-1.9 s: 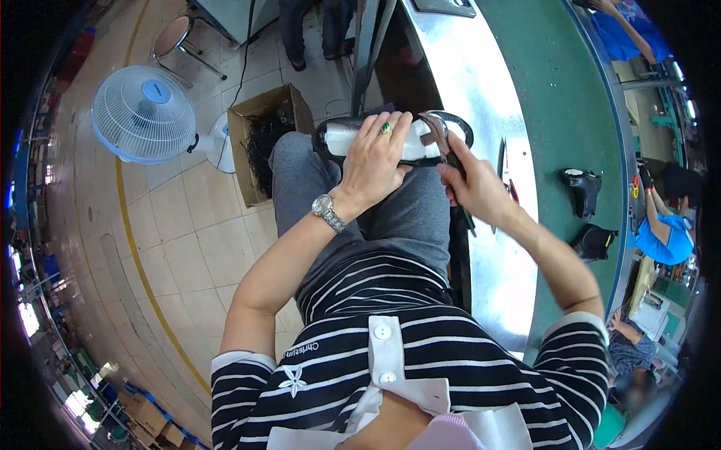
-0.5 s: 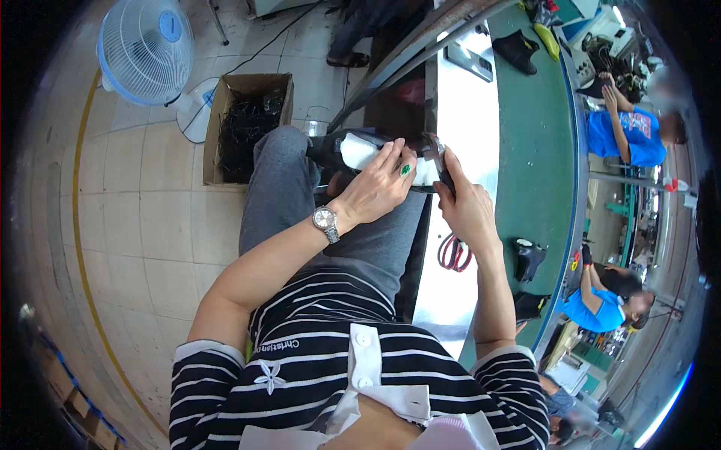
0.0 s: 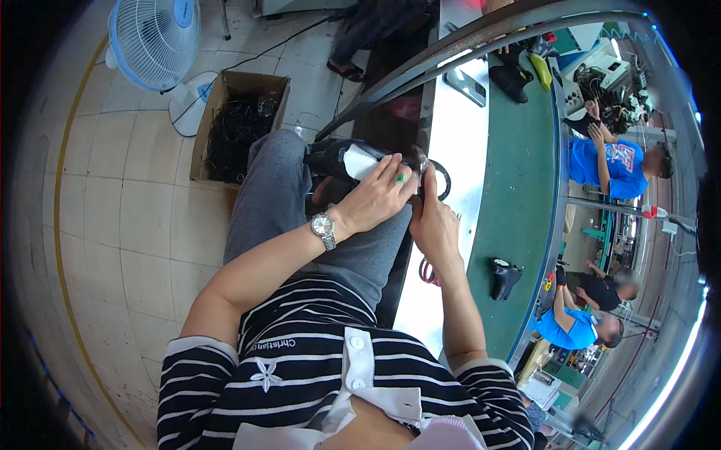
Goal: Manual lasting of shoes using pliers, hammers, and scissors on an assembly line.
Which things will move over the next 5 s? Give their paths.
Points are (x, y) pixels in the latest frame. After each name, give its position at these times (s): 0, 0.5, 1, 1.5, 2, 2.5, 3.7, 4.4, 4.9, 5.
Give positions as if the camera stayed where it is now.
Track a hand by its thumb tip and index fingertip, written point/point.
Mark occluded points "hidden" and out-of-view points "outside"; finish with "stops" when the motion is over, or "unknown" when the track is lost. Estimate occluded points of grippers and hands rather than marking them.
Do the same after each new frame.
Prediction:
black zippered ankle boot on a last: (377, 169) (379, 172) (379, 169) (378, 179) (311, 199) (330, 212) (330, 217) (328, 217) (332, 216) (336, 215)
green-handled lasting pliers: (424, 180) (423, 167) (399, 167) (433, 179) (369, 234) (348, 243) (367, 174) (358, 200) (358, 252) (340, 254)
left hand: (399, 191)/(410, 172) (372, 182)/(384, 154) (358, 186)/(370, 125) (358, 198)/(367, 124) (283, 187)/(274, 180) (311, 238)/(303, 213) (334, 198)/(336, 170) (329, 216)/(324, 170) (292, 204)/(320, 194) (298, 207)/(318, 193)
right hand: (417, 204)/(434, 165) (407, 192)/(431, 150) (392, 186)/(409, 144) (430, 181)/(443, 156) (360, 253)/(363, 213) (357, 265)/(332, 218) (371, 190)/(361, 147) (366, 220)/(351, 172) (377, 265)/(337, 230) (373, 259)/(316, 248)

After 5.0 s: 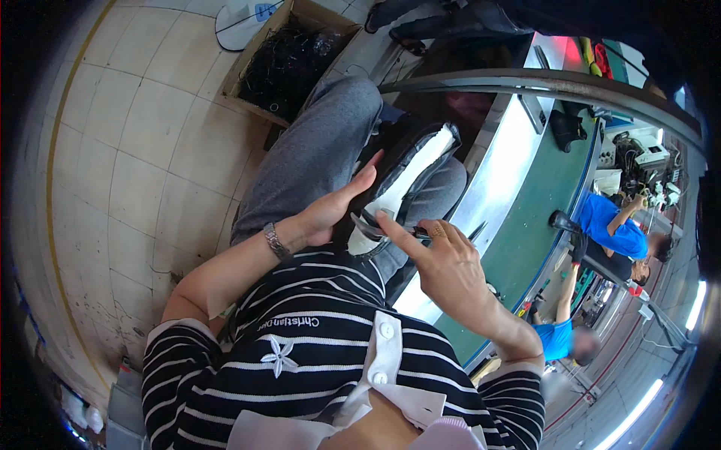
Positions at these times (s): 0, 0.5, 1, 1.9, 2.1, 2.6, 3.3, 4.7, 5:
black zippered ankle boot on a last: (397, 188) (398, 188) (395, 186) (394, 179) (391, 183) (376, 180) (393, 169) (369, 192) (396, 181)
green-handled lasting pliers: (397, 231) (411, 239) (413, 217) (378, 231) (354, 265) (420, 193) (463, 246) (457, 232) (461, 240)
left hand: (365, 166)/(380, 157) (389, 199)/(382, 152) (383, 218)/(382, 146) (370, 241)/(369, 164) (366, 252)/(371, 161) (368, 240)/(371, 156) (377, 241)/(401, 140) (384, 164)/(388, 126) (400, 96)/(442, 136)
right hand: (422, 245)/(379, 218) (424, 259)/(398, 219) (400, 230)/(417, 182) (386, 247)/(367, 209) (367, 271)/(341, 268) (412, 222)/(419, 167) (467, 243)/(451, 232) (452, 238)/(466, 228) (408, 272)/(436, 209)

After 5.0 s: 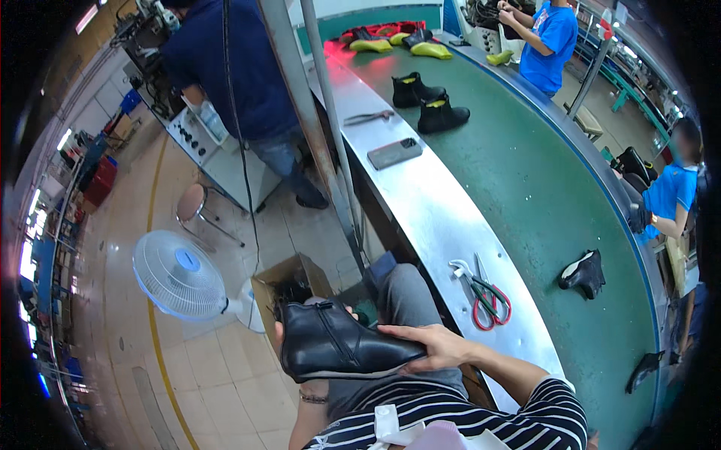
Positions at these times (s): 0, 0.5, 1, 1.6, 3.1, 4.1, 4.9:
black zippered ankle boot on a last: (344, 342) (507, 224) (552, 216) stops
black ankle boot on a yellow last: (443, 116) (443, 116) (443, 116) (458, 129) (344, 354) (345, 343) (338, 349)
green-handled lasting pliers: (475, 288) (475, 288) (475, 288) (475, 288) (478, 293) (384, 310) (390, 312)
short black tie string: hidden hidden hidden hidden (331, 327) (341, 316) (333, 321)
left hand: (278, 323)/(327, 301) (304, 315)/(285, 306) (321, 319)/(299, 309) (318, 316)/(296, 308) (333, 343)/(342, 336) (343, 330)/(330, 311) (332, 336)/(328, 324)
right hand: (405, 376)/(384, 326) (519, 242)/(531, 233) (446, 151)/(446, 146) (471, 119)/(471, 120) (464, 284)/(467, 278) (375, 331)/(366, 293) (378, 329)/(371, 294)

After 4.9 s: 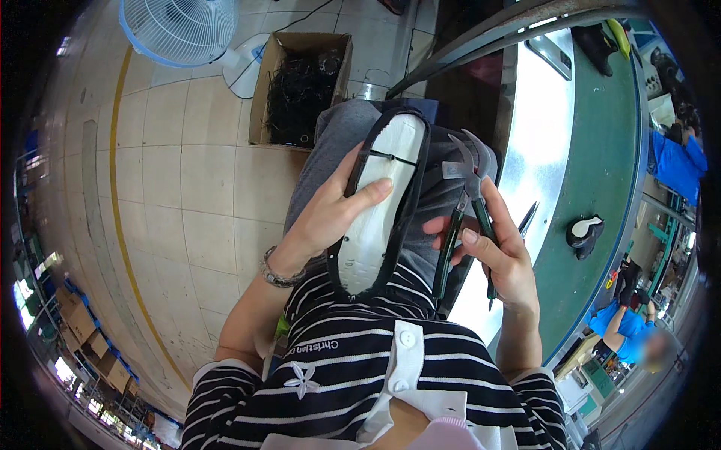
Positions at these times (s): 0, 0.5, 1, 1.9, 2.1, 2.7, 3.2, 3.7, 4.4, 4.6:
black ankle boot on a yellow last: (380, 202) (404, 199) (404, 195) (403, 199) (402, 198) (400, 197) (397, 200) (389, 197) (400, 204) (400, 202)
green-handled lasting pliers: (471, 205) (464, 201) (459, 183) (507, 143) (455, 154) (438, 152) (499, 165) (517, 195) stops
red-handled scissors: (524, 226) (524, 226) (524, 226) (524, 226) (524, 226) (524, 226) (524, 226) (511, 245) (448, 303) (443, 286)
short black tie string: (392, 157) (410, 158) (420, 164) (421, 165) (417, 162) (411, 157) (409, 156) (402, 149) (417, 163) (419, 160)
left hand: (389, 183)/(373, 151) (415, 179)/(390, 137) (415, 129)/(413, 111) (389, 150)/(416, 130) (387, 149)/(414, 129) (392, 135)/(400, 112) (403, 125)/(398, 101) (419, 119)/(421, 107) (406, 158)/(400, 149) (406, 156)/(398, 153)
right hand: (467, 229)/(474, 171) (464, 222)/(467, 167) (453, 192)/(455, 148) (484, 167)/(522, 101) (462, 172)/(467, 106) (445, 177)/(446, 121) (486, 176)/(516, 140) (514, 238)/(527, 235) (463, 301)/(415, 273) (428, 261)/(414, 278)

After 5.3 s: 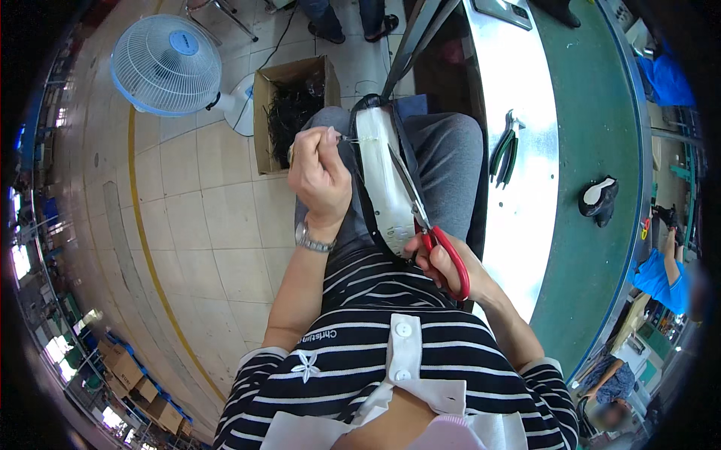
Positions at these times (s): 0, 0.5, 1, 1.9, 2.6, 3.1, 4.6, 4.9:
black ankle boot on a yellow last: (386, 180) (386, 180) (426, 144) (422, 118) (417, 115) (418, 117) (426, 117) (426, 117)
green-handled lasting pliers: (505, 148) (505, 148) (515, 134) (511, 155) (519, 106) (509, 102) (431, 93) (420, 93)
red-handled scissors: (429, 231) (529, 181) (540, 168) stops
left hand: (327, 131)/(329, 135) (256, 103)/(242, 95) (468, 155)/(461, 124) (432, 148)/(441, 98) (433, 143)/(441, 100) (435, 141)/(442, 97) (416, 131)/(418, 98) (415, 135)/(403, 86)
right hand: (435, 247)/(410, 248) (521, 193)/(532, 193) (494, 139)/(515, 134) (472, 150)/(471, 124) (491, 121)/(501, 83) (485, 120)/(492, 83) (461, 125)/(464, 68) (455, 131)/(458, 76)

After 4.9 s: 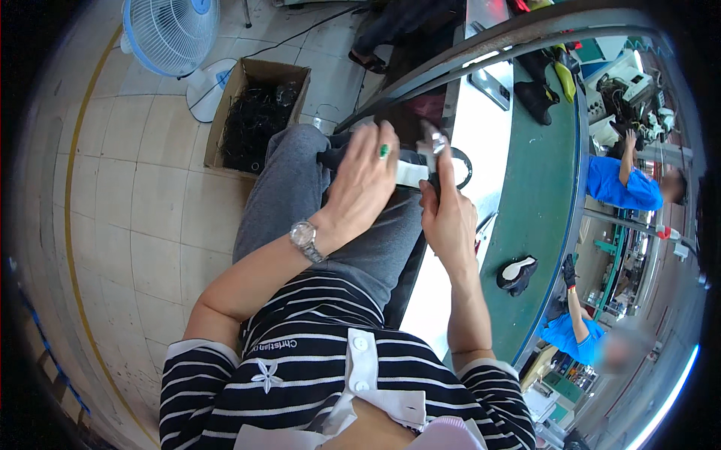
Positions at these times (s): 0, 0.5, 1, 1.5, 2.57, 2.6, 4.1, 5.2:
black ankle boot on a yellow last: (400, 169) (399, 167) (354, 208) (339, 208) (352, 214) (352, 214) (345, 211) (348, 210)
green-handled lasting pliers: (435, 164) (408, 167) (423, 231) (379, 233) (386, 235) (387, 223) (382, 243) (353, 223)
left hand: (387, 183)/(396, 138) (374, 183)/(385, 126) (359, 242)/(325, 171) (313, 203)/(306, 208) (355, 200)/(346, 166) (353, 200)/(344, 165) (301, 205)/(330, 185) (313, 227)/(327, 195)
right hand: (426, 192)/(448, 147) (409, 183)/(421, 142) (413, 239)/(420, 206) (380, 257)/(375, 212) (393, 251)/(367, 199) (397, 241)/(366, 186) (401, 257)/(359, 221) (368, 242)/(343, 197)

